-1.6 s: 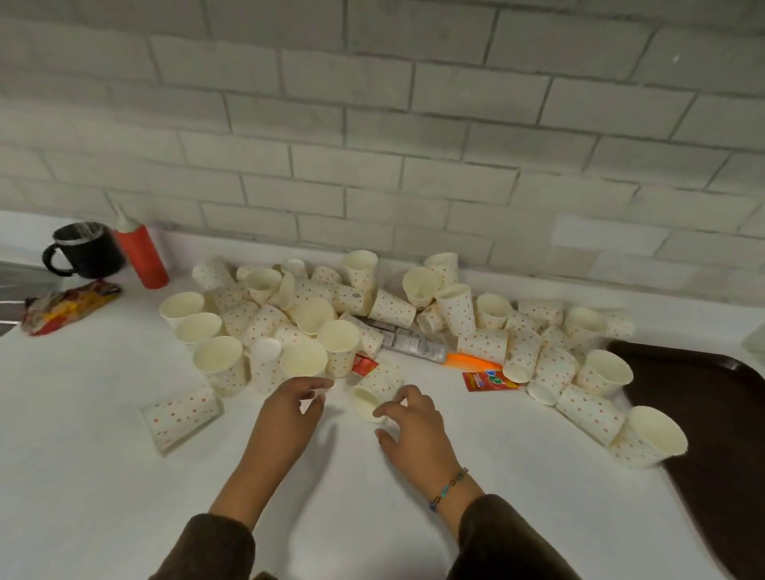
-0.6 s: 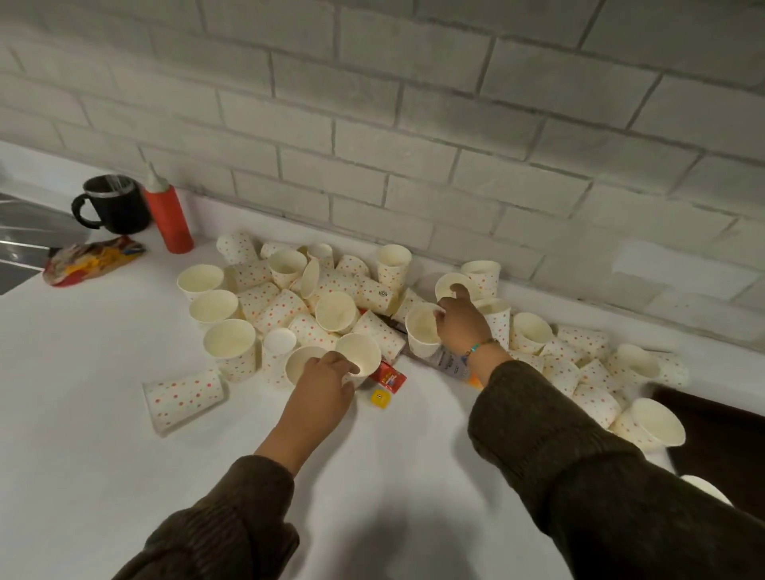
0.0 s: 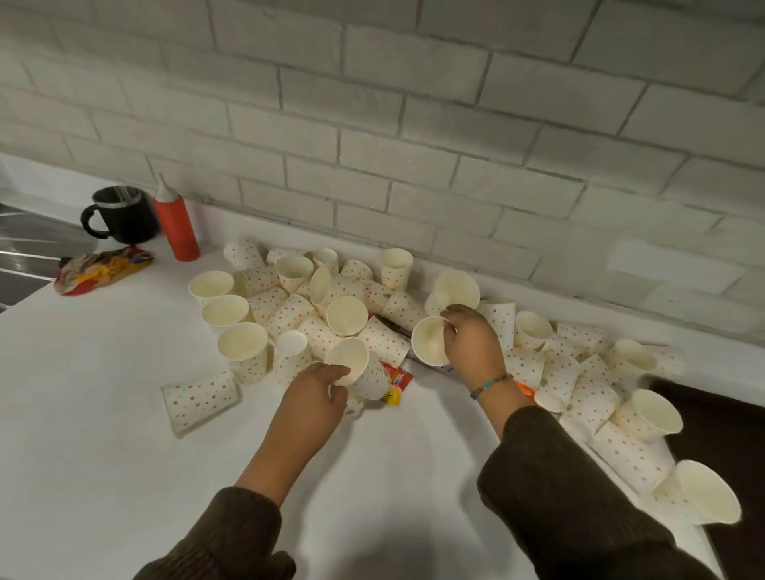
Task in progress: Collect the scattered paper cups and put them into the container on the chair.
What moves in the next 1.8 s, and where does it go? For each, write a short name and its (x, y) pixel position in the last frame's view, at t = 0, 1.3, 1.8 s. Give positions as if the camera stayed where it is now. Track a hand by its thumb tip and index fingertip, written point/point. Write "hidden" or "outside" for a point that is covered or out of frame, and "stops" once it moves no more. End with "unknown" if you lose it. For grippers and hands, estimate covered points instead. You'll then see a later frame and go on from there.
pair of dotted paper cups: (442, 321) outside outside
pair of dotted paper cups: (353, 372) outside outside
left hand: (335, 383)/(347, 364) outside outside
right hand: (449, 321)/(443, 311) outside outside

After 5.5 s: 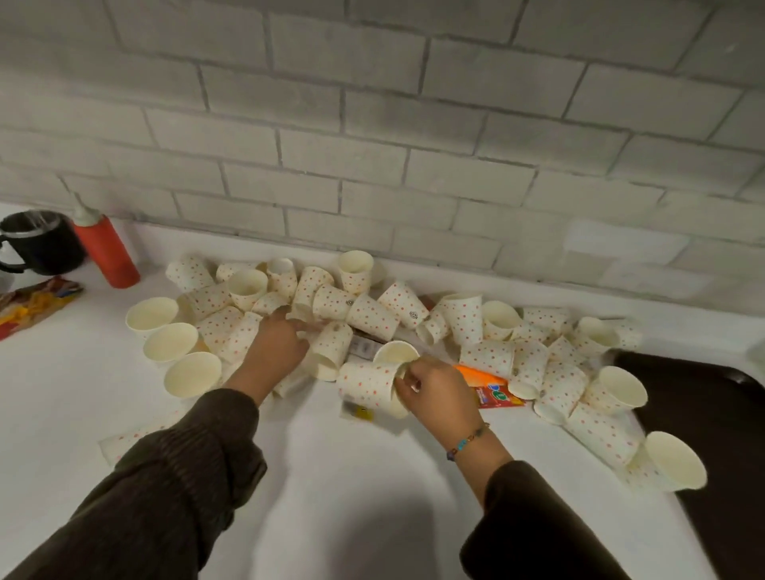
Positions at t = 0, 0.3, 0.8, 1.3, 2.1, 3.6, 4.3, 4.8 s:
pair of dotted paper cups: (380, 378) (406, 399) (425, 417) (432, 392) (484, 431) outside hidden hidden
pair of dotted paper cups: (329, 349) (329, 349) (370, 365) (368, 278) (462, 348) outside outside outside
left hand: (301, 340)/(310, 327) (329, 360)/(332, 338) (355, 373)/(360, 340) (360, 277)/(353, 264) (395, 330)/(411, 315) outside outside outside
right hand: (399, 377)/(408, 389) (426, 392)/(429, 371) (449, 417)/(434, 414) (453, 392)/(442, 381) (511, 433)/(496, 417) outside outside outside

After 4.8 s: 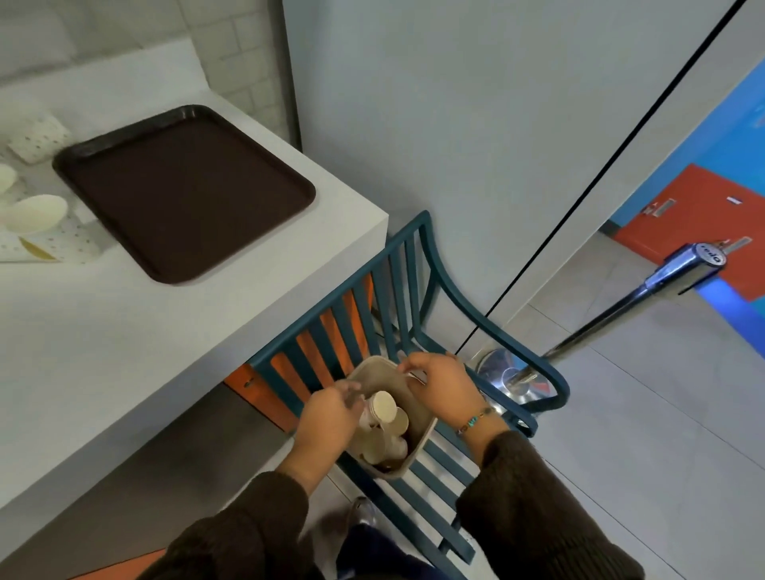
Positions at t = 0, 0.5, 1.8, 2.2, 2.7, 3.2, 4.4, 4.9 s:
left hand: (362, 394)/(361, 382) (184, 357)/(198, 345) outside outside outside outside outside outside
right hand: (408, 378)/(396, 371) (252, 350)/(243, 349) outside outside outside outside outside outside

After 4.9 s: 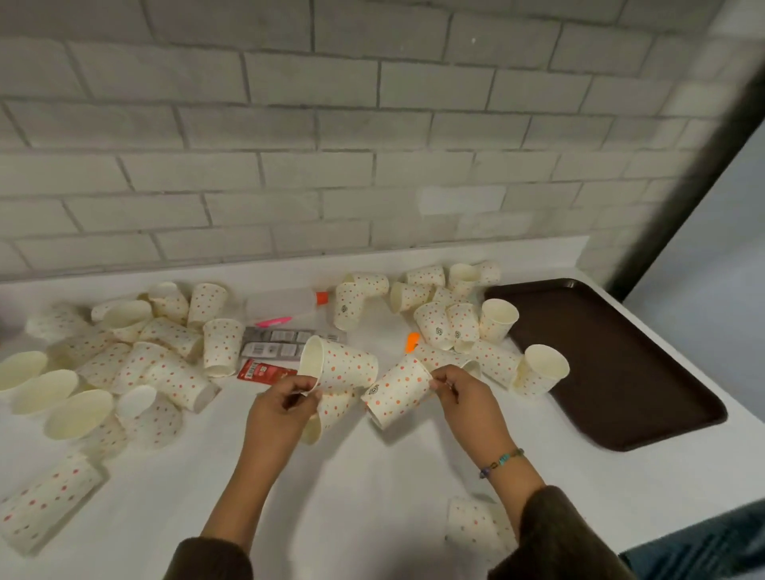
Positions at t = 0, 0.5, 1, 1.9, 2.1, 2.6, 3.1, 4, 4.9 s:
pair of dotted paper cups: (412, 383) (615, 458) (625, 486) outside outside outside outside stops
pair of dotted paper cups: (335, 383) (428, 482) (471, 468) (645, 429) outside outside outside stops
dotted paper cup: (478, 524) outside (530, 516) (626, 515) (626, 515) (626, 515) (626, 515) (593, 501) outside
left hand: (318, 394)/(318, 383) (456, 540)/(446, 522) (521, 498)/(502, 484) (668, 477)/(658, 457) outside outside outside (554, 579)/(569, 569) outside
right hand: (433, 379)/(428, 378) (633, 477)/(626, 473) (639, 501)/(634, 496) outside outside outside outside (570, 530)/(582, 473) outside

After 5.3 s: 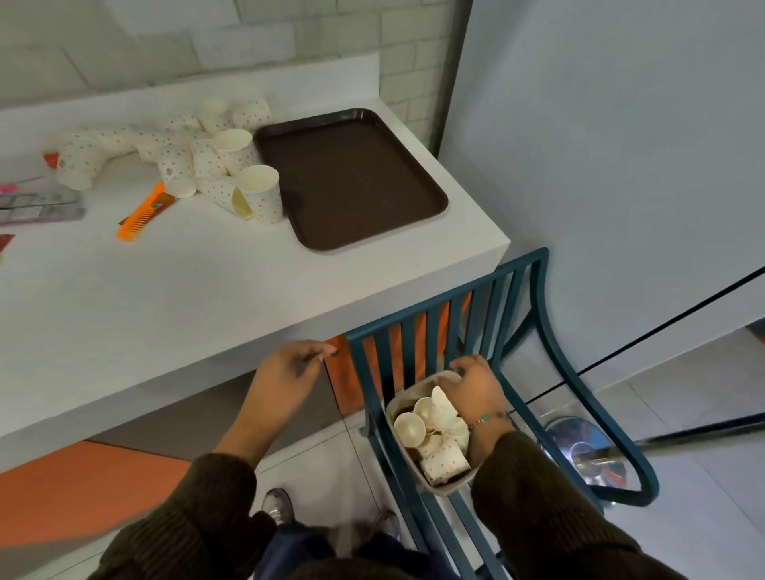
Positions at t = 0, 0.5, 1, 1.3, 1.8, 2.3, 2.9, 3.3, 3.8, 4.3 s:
dotted paper cup: (261, 193) (261, 193) (261, 193) (261, 193) (255, 183) (267, 192) (269, 208) (343, 240) (455, 384) (434, 409)
pair of dotted paper cups: (224, 154) (224, 154) (224, 154) (224, 154) (224, 154) (229, 160) (166, 135) (200, 257) (358, 406) (354, 422)
left hand: (323, 354)/(338, 348) (242, 314)/(259, 308) (32, 241)/(36, 229) (48, 204)/(58, 198) (171, 120)/(181, 123) (218, 147)/(212, 145) (144, 136)/(151, 127) (188, 262)/(183, 244) (353, 406)/(358, 396) (347, 423)/(355, 411)
right hand: (438, 377)/(447, 369) (319, 300)/(318, 296) (133, 216)/(136, 217) (168, 192)/(180, 173) (242, 186)/(252, 183) (251, 200)/(262, 193) (254, 218)/(266, 209) (340, 260)/(338, 251) (459, 404)/(455, 398) (428, 425)/(431, 417)

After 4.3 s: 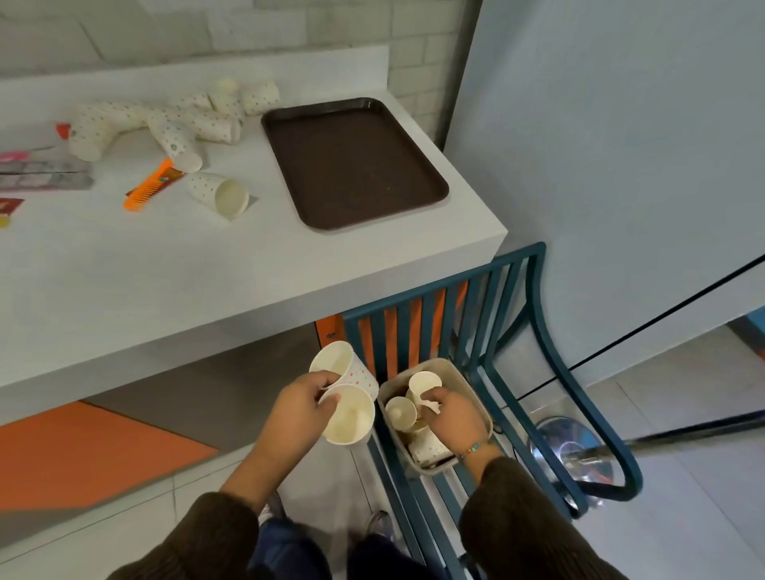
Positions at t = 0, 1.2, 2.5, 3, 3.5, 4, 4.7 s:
pair of dotted paper cups: (345, 392) (372, 392) (447, 404) (447, 404) hidden hidden hidden
dotted paper cup: (219, 194) (219, 194) (219, 194) (219, 194) (219, 194) (213, 191) (274, 184)
left hand: (339, 393)/(347, 382) (348, 392)/(355, 372) (362, 396)/(375, 377) (322, 359)/(337, 341) (145, 247)/(154, 232) (85, 178)/(95, 167) (188, 113)/(179, 99)
right hand: (418, 403)/(421, 397) (441, 363)/(445, 361) (441, 402)/(460, 359) (401, 330)/(403, 308) (224, 229)/(226, 217) (191, 186)/(203, 181) (262, 179)/(242, 167)

